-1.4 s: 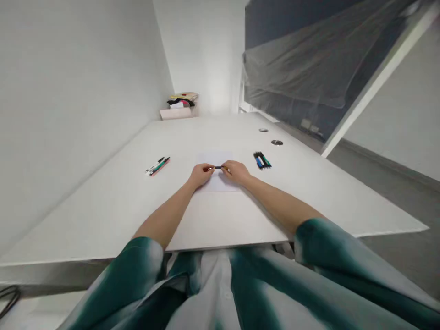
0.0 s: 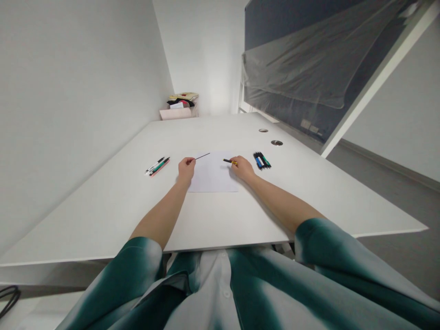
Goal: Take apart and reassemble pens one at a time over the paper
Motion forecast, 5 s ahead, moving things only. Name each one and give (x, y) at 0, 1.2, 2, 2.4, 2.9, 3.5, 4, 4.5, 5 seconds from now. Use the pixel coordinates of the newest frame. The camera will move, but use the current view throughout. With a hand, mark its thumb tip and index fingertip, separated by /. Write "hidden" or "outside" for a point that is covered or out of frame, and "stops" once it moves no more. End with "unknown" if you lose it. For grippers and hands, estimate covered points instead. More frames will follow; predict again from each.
yellow pen barrel with black grip: (231, 161) (221, 169) stops
thin pen ink refill: (201, 156) (214, 167) (216, 171) (217, 171) hidden hidden hidden (221, 171) (226, 171)
left hand: (194, 161)/(195, 160) (212, 169)/(214, 169) (214, 173)/(216, 173) (210, 173)/(213, 173) (215, 173)/(217, 173) (212, 172)/(212, 173) (211, 173)/(212, 173) (211, 175)/(212, 170) (199, 170)/(199, 169)
right hand: (233, 165)/(229, 162) (221, 172)/(217, 170) (222, 172)/(220, 172) (226, 170)/(224, 171) (219, 173)/(218, 172) (222, 174)/(221, 175) (222, 174)/(221, 175) (227, 165)/(226, 168) (233, 165)/(231, 166)

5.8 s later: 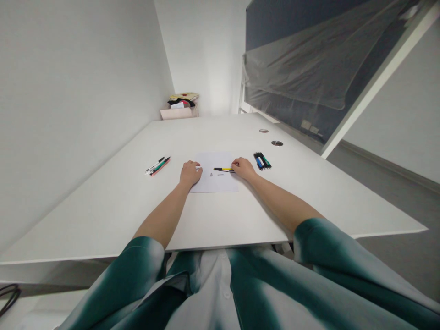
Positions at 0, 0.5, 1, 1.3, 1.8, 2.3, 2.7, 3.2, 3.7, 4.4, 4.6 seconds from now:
thin pen ink refill: (227, 171) (221, 172) (221, 172) (221, 172) (220, 172) (220, 170) stops
left hand: (200, 168)/(200, 166) (217, 175)/(219, 173) (217, 176)/(219, 175) (217, 177)/(218, 177) (216, 176)/(217, 177) (214, 172)/(215, 173) stops
right hand: (233, 165)/(232, 166) (226, 169)/(225, 170) (224, 171)/(225, 173) (224, 172)/(224, 173) (224, 172)/(225, 173) (225, 170)/(224, 172) (223, 170)/(220, 168) (224, 171)/(221, 171) stops

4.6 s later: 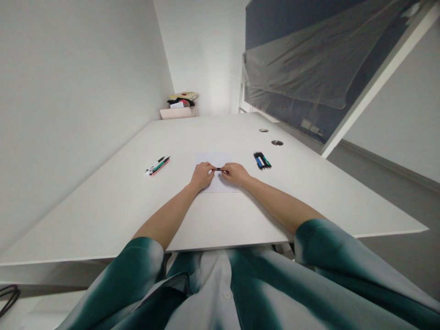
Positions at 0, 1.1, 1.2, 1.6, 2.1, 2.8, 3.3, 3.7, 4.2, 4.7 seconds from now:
yellow pen barrel with black grip: (221, 170) (221, 170) (221, 170) (221, 170) (221, 170) (221, 170) (221, 170) (223, 169) (225, 168) (230, 163)
thin pen ink refill: (218, 169) (217, 171) (217, 172) (217, 171) (217, 172) (217, 171) (217, 168) (211, 163) stops
left hand: (213, 171)/(217, 171) (212, 174)/(213, 173) (211, 173)/(213, 173) (211, 172)/(214, 171) (209, 171)/(214, 173) (214, 173)/(215, 172) (211, 172)/(213, 171) (201, 168)/(203, 167) stops
right hand: (222, 173)/(220, 173) (223, 174)/(221, 174) (223, 174)/(221, 174) (223, 174)/(221, 174) (224, 174)/(220, 173) (222, 173)/(218, 173) (225, 169)/(221, 168) (230, 168)/(225, 166) (229, 168)/(226, 168) (234, 165)/(231, 164)

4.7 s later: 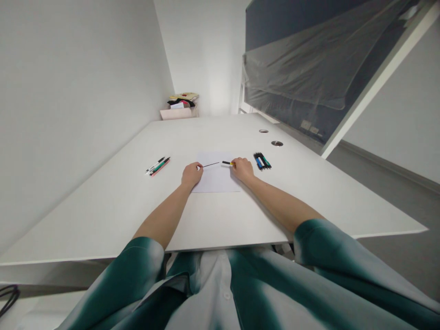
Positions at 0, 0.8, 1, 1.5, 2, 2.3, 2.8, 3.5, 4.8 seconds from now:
yellow pen barrel with black grip: (230, 163) (230, 163) (230, 163) (229, 165) (223, 168) stops
left hand: (201, 168)/(202, 168) (200, 168)/(202, 168) (200, 168)/(202, 168) (201, 169)/(203, 168) (209, 172)/(211, 171) stops
right hand: (234, 166)/(231, 165) (235, 165)/(232, 164) (235, 165)/(232, 164) (233, 166)/(229, 165) (227, 169)/(222, 168) stops

